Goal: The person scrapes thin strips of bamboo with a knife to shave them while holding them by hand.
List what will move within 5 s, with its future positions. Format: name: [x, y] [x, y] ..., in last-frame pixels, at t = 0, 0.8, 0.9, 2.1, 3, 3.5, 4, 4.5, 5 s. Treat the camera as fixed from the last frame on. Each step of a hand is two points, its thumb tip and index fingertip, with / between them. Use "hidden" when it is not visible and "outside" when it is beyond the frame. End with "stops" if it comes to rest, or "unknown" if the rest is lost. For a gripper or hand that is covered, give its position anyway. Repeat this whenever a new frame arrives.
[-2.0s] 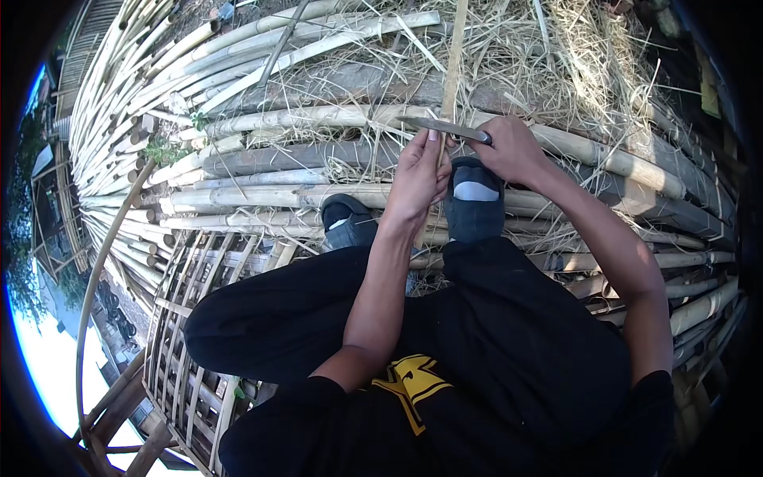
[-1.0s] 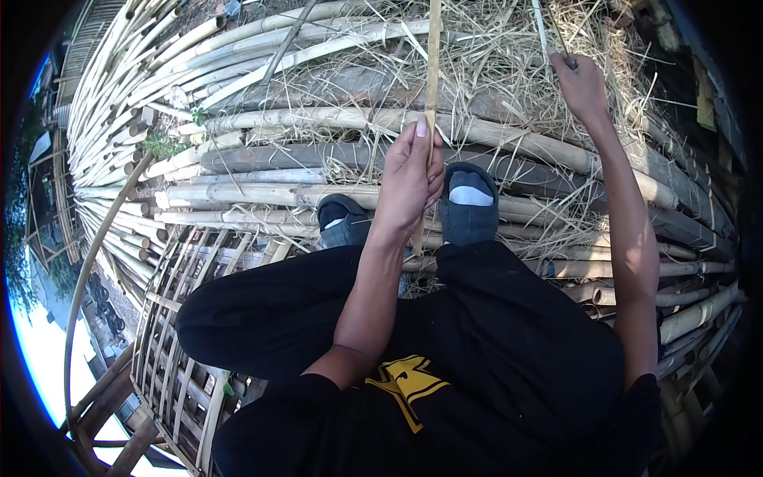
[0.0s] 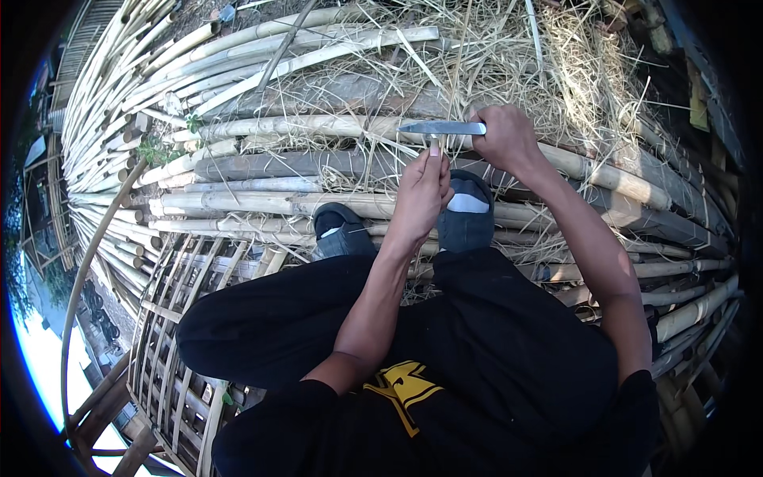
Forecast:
black-handled knife: [458, 128] [507, 53] [506, 48] [546, 63] [447, 128] [516, 77] [511, 31] outside [511, 8]
thin bamboo strip: [446, 107] [472, 100] [472, 100] [484, 99] [449, 95] [436, 78] [473, 73] [485, 52] [467, 42]
left hand: [435, 144]/[443, 173] [456, 159]/[449, 182] [455, 160]/[447, 183] [452, 164]/[448, 179] [429, 155]/[427, 168] [440, 137]/[440, 131] [486, 139]/[475, 133] [473, 128]/[462, 120] [454, 121]/[451, 127]
right hand: [477, 133]/[476, 131] [495, 54]/[498, 71] [489, 50]/[489, 72] [553, 82]/[557, 87] [470, 124]/[482, 125] [506, 78]/[504, 96] [477, 27]/[499, 47] outside/[520, 8] [506, 22]/[502, 35]

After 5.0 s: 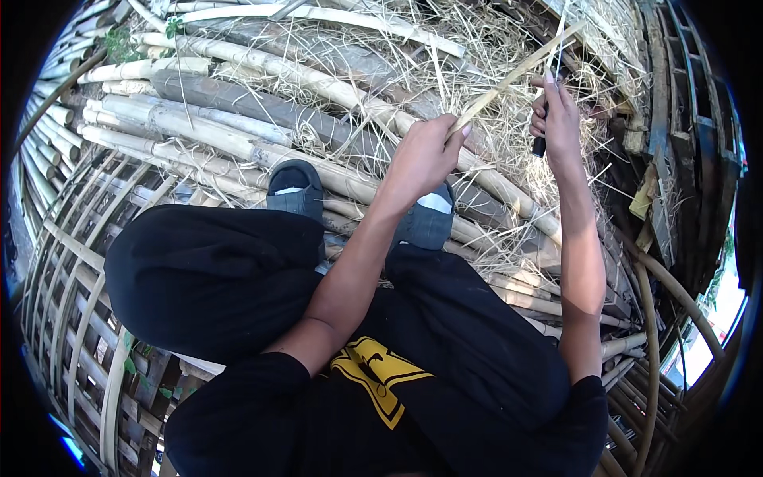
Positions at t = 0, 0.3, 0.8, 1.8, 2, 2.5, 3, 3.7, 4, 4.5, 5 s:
black-handled knife: [554, 74] [460, 113] [452, 117] [456, 113] [550, 94] [451, 126] [449, 131] [467, 113] [471, 124] [453, 120] [583, 105]
thin bamboo strip: [510, 79] [473, 101] [458, 96] [454, 99] [457, 107] [471, 89] [473, 88] [481, 87] [481, 90] [483, 89] [506, 120]
left hand: [467, 132]/[455, 135] [450, 126]/[442, 137] [438, 131]/[428, 139] [429, 140]/[419, 147] [427, 148]/[418, 157] [443, 138]/[439, 147] [438, 145]/[434, 149] [435, 140]/[431, 151] [438, 141]/[435, 152] [438, 145]/[431, 153] [453, 168]/[442, 175]
right hand: [544, 81]/[532, 87] [473, 135]/[486, 139] [474, 131]/[485, 140] [475, 126]/[483, 134] [557, 103]/[557, 117] [466, 144]/[471, 146] [468, 142]/[475, 143] [477, 128]/[481, 141] [473, 133]/[470, 151] [474, 136]/[479, 141] [588, 120]/[587, 131]

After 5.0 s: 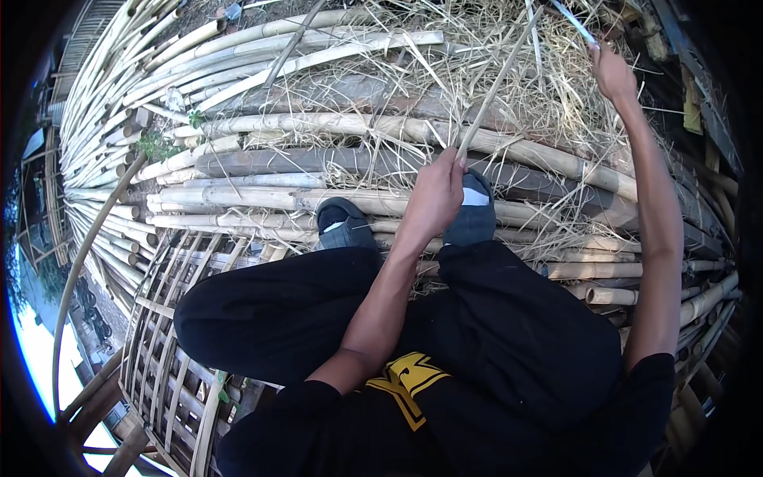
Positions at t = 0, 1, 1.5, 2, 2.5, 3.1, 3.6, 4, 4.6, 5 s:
black-handled knife: [579, 29] [470, 95] [434, 133] [439, 136] [446, 105] [599, 25] [454, 120] [477, 89] [446, 100] [428, 95]
thin bamboo strip: [496, 86] [460, 71] [447, 73] [446, 79] [437, 78] [478, 74] [452, 68] [464, 70] [423, 100] [333, 63]
left hand: [463, 158]/[459, 168] [440, 135]/[452, 148] [432, 133]/[444, 143] [433, 135]/[444, 146] [428, 132]/[438, 145] [460, 139]/[471, 162] [442, 135]/[450, 152] [447, 133]/[457, 149] [380, 128]/[412, 130] [267, 31]/[358, 59]
right hand: [592, 43]/[600, 55] [491, 106]/[501, 107] [461, 143]/[471, 147] [468, 144]/[480, 144] [469, 124]/[482, 120] [598, 42]/[594, 59] [476, 128]/[487, 131] [495, 93]/[510, 91] [465, 109]/[487, 124] [452, 124]/[462, 108]

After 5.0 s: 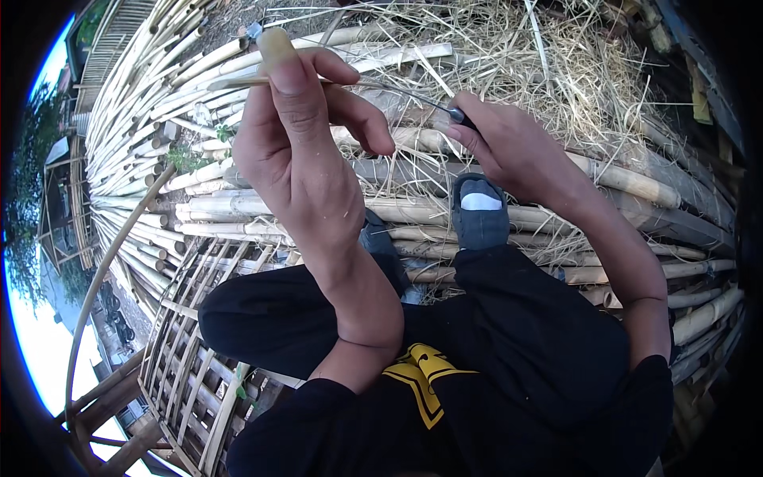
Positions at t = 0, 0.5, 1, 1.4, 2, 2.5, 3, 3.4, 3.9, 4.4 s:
black-handled knife: [432, 104] [450, 106] [447, 112] [436, 106] [440, 117] [445, 104] [439, 98] [424, 84] [447, 59] [446, 59]
thin bamboo strip: [328, 81] [391, 68] [373, 65] [370, 71] [315, 49] [395, 69] [399, 40] [352, 1] [362, 8] [365, 21]
left hand: [277, 62]/[351, 76] outside/[391, 30] outside/[336, 16] [334, 17]/[324, 17] outside [293, 24]/[365, 65] outside [292, 6]/outside [326, 20]/outside [313, 37]/[311, 3]
right hand: [454, 128]/[464, 114] [468, 129]/[480, 125] [460, 130]/[473, 130] [462, 128]/[472, 125] [467, 136]/[474, 131] [466, 124]/[478, 124] [456, 119]/[468, 145] [441, 122]/[453, 123] [445, 97]/[456, 110] [444, 91]/[457, 101]

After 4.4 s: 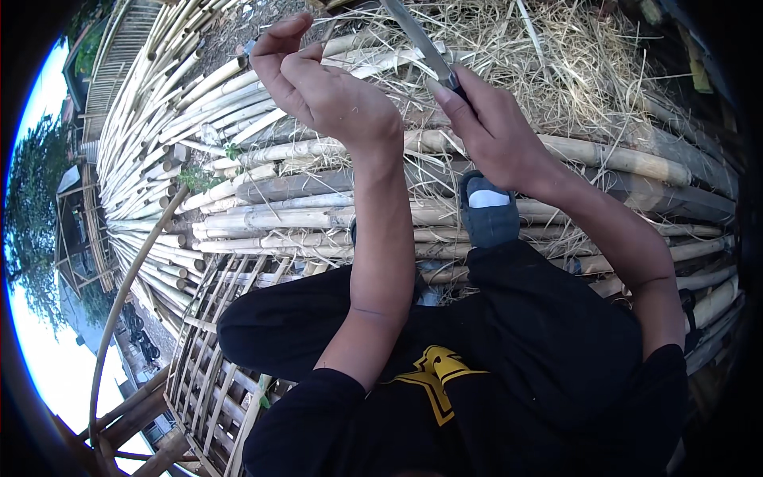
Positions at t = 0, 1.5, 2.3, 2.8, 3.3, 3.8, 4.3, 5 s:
black-handled knife: [434, 60] [423, 87] [428, 109] [429, 113] [432, 76] [450, 60] [434, 66] [425, 54]
thin bamboo strip: [346, 33] [350, 107] [367, 105] [372, 104] [376, 101] [368, 98] [368, 84] [350, 72]
left hand: [298, 55]/[290, 23] [283, 85]/[252, 58] [336, 81]/[302, 41] [292, 92]/[344, 92] [282, 91]/[332, 94] [275, 62]/[338, 77] [285, 33]/[316, 54] [265, 45]/[292, 64]
right hand: [436, 92]/[451, 100] [428, 117]/[439, 143] [451, 133]/[463, 122] [438, 129]/[450, 129] [446, 119]/[454, 118] [453, 92]/[459, 95] [444, 99]/[453, 99] [425, 89]/[441, 94]

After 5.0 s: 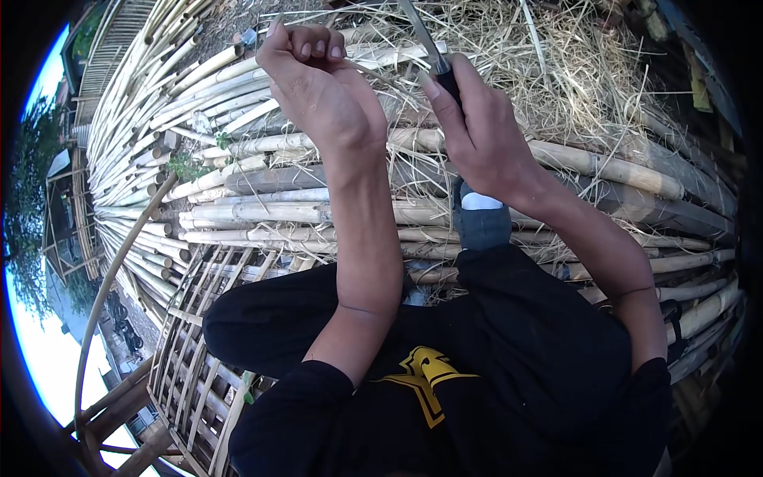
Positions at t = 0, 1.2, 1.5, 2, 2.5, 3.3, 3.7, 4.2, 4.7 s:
black-handled knife: [432, 52] [427, 90] [439, 70] [424, 113] [408, 102] [410, 108] [425, 80] [420, 107] [421, 100]
thin bamboo strip: [355, 66] [385, 71] [394, 78] [382, 81] [364, 79] [370, 90] [362, 86] [362, 91] [350, 75]
left hand: [269, 30]/[295, 52] [318, 3]/[345, 58] [337, 1]/[357, 58] [320, 16]/[340, 72] [293, 21]/[313, 68] [291, 39]/[329, 85] [283, 32]/[309, 77] [252, 91]/[308, 104] [287, 50]/[328, 25]
right hand: [429, 88]/[444, 94] [438, 127]/[449, 129] [443, 115]/[449, 117] [431, 141]/[443, 143] [424, 135]/[436, 130] [429, 141]/[439, 132] [427, 116]/[435, 118] [420, 137]/[439, 150] [440, 131]/[452, 136]

